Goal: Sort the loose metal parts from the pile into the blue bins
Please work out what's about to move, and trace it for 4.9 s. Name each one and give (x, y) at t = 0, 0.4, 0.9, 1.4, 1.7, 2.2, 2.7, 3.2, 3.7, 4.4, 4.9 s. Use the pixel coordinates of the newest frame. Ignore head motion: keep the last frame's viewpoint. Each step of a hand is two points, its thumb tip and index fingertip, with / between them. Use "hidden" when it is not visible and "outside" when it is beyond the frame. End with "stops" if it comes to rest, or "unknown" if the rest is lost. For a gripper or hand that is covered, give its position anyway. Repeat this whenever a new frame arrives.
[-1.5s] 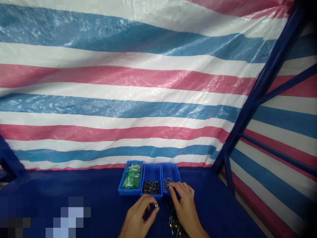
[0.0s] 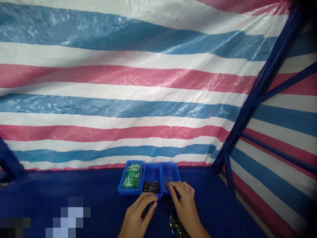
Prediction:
small brass and black metal part: (156, 202) (153, 197) (150, 192) (150, 191) (150, 192) hidden hidden hidden hidden hidden hidden
small brass and black metal part: hidden hidden hidden hidden hidden hidden hidden (166, 229) (162, 218) (156, 204) (155, 204)
left hand: (154, 204)/(158, 200) (151, 200)/(154, 195) (150, 196)/(150, 190) (148, 194)/(150, 191) (149, 194)/(150, 191) outside/(173, 215) outside/(176, 223) (165, 228)/(166, 226) (166, 230)/(167, 221) (155, 205)/(158, 202) (155, 206)/(157, 202)

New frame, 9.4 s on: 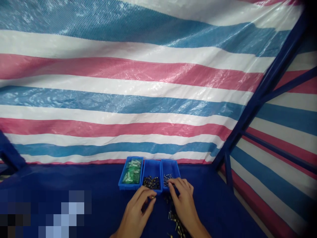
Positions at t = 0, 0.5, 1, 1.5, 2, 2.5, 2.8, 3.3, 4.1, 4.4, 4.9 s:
small brass and black metal part: (153, 197) (153, 195) (151, 194) (146, 184) hidden hidden hidden hidden hidden hidden hidden
left hand: (154, 199)/(156, 195) (153, 198)/(155, 195) (153, 196)/(154, 192) (146, 186)/(146, 182) (162, 221)/(169, 206) (164, 231)/(172, 209) (164, 228)/(172, 209) (155, 207)/(162, 204) (158, 208)/(156, 205) (156, 205)/(159, 201) (157, 204)/(161, 195)

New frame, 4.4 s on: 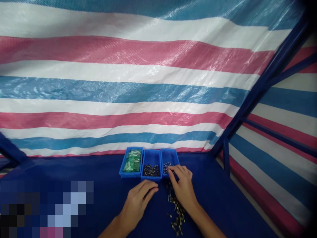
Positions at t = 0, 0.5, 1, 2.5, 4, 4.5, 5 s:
small brass and black metal part: (157, 186) (157, 184) (155, 181) (149, 173) (148, 173) hidden hidden
left hand: (156, 190)/(158, 187) (157, 189)/(161, 181) (154, 183)/(157, 179) (148, 176)/(149, 170) (148, 175)/(147, 175) (169, 218)/(175, 196) (154, 195)/(166, 190)

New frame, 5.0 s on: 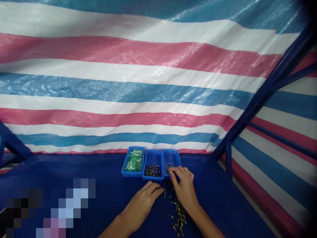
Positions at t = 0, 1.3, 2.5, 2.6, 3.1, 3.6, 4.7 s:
small brass and black metal part: hidden (160, 185) (149, 180) (150, 180) (152, 176) (149, 173) hidden
left hand: (156, 196)/(168, 191) (157, 188)/(162, 186) (153, 181)/(147, 182) (154, 181)/(149, 183) (150, 179)/(154, 174) (147, 175)/(150, 167) (160, 196)/(161, 198)

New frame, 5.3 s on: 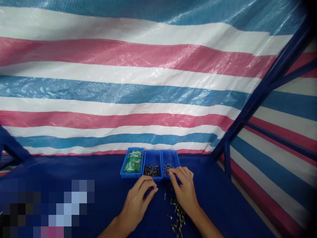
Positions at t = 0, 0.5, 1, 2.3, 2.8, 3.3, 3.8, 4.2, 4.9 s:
thin silver metal pin: (156, 188) (155, 189) (159, 187) (165, 185) (169, 172) (169, 170) hidden hidden hidden
thin silver metal pin: (165, 196) (165, 196) (165, 196) (165, 196) (165, 196) (165, 196) (170, 199) (166, 194) (161, 185)
left hand: (155, 189)/(157, 188) (156, 190)/(154, 190) (159, 194)/(158, 186) (167, 218)/(172, 203) (158, 203)/(170, 204) (159, 202)/(170, 203) (161, 211)/(175, 207) (167, 216)/(176, 211) (157, 197)/(164, 196)
right hand: (172, 173)/(168, 174) (158, 190)/(155, 189) (160, 189)/(158, 190) (167, 182)/(168, 188) (171, 174)/(167, 175) stops

